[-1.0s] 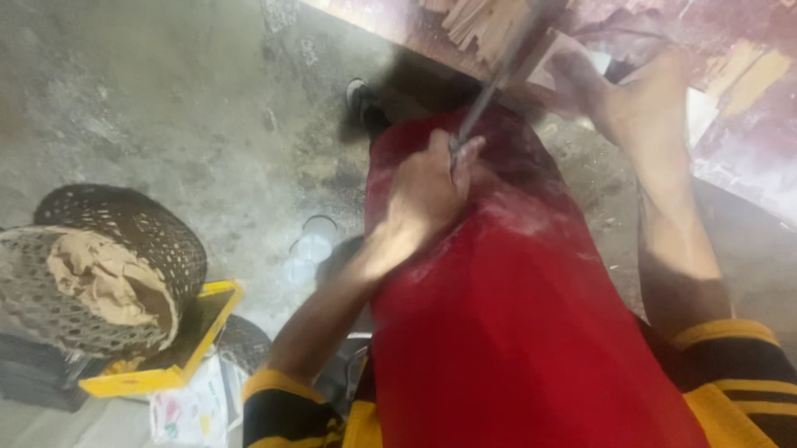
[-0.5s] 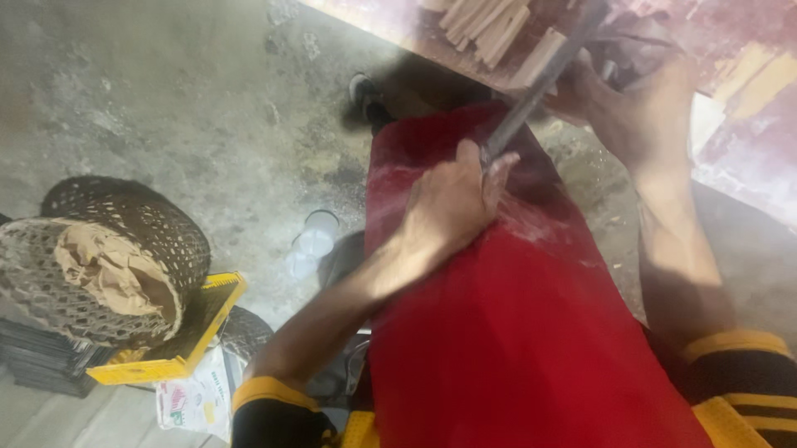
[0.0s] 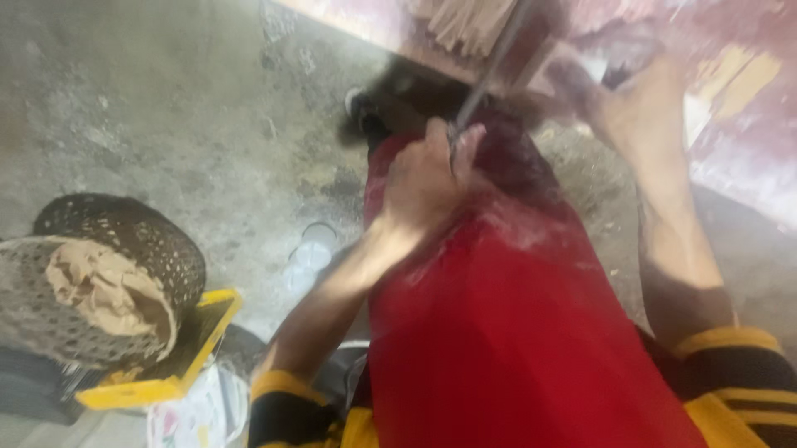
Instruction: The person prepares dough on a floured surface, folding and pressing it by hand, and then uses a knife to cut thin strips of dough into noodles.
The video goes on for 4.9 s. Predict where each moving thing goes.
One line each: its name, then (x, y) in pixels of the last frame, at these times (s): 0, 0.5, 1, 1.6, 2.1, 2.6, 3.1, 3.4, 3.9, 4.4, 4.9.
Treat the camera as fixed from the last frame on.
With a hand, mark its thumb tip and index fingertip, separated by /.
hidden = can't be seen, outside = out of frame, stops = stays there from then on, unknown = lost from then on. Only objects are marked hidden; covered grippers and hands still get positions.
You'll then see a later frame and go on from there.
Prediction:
long metal knife: (483, 80) (528, 93) (510, 93) (535, 67) (432, 92) (204, 104) (226, 39) (153, 100) stops
pile of cut dough strips: (466, 21) (466, 21) (466, 21) (466, 21) (466, 21) (466, 21) (466, 21) outside outside outside (617, 37)
left hand: (477, 148)/(456, 163) (511, 148)/(479, 160) (486, 156)/(466, 174) (512, 126)/(484, 138) (411, 50)/(398, 38) (255, 10)/outside outside (455, 64)/(433, 33) outside (480, 31)/outside (615, 88)/outside
right hand: (565, 70)/(580, 54) (566, 63)/(570, 53) (575, 66)/(575, 59) (559, 63)/(578, 51) (601, 81)/(621, 49) (599, 116)/(644, 97) (567, 153)/(610, 133) (527, 110)/(590, 42) outside (547, 67)/outside (661, 7)/outside

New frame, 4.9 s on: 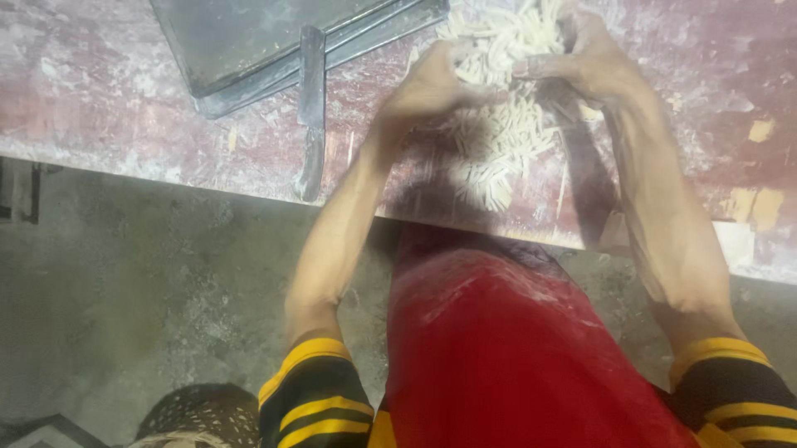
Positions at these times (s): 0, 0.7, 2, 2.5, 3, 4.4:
pile of cut dough strips: (498, 81) (507, 90) (490, 97) (483, 99) (500, 79) (507, 93)
left hand: (504, 97)/(500, 47) (476, 77)/(468, 57) (476, 50)/(482, 20) (419, 46)/(392, 54) (502, 33)/(489, 8) (450, 138)/(439, 143)
right hand: (513, 67)/(516, 32) (543, 55)/(543, 50) (547, 40)/(542, 34) (538, 30)/(545, 22) (511, 22)/(510, 13) (577, 34)/(576, 26)

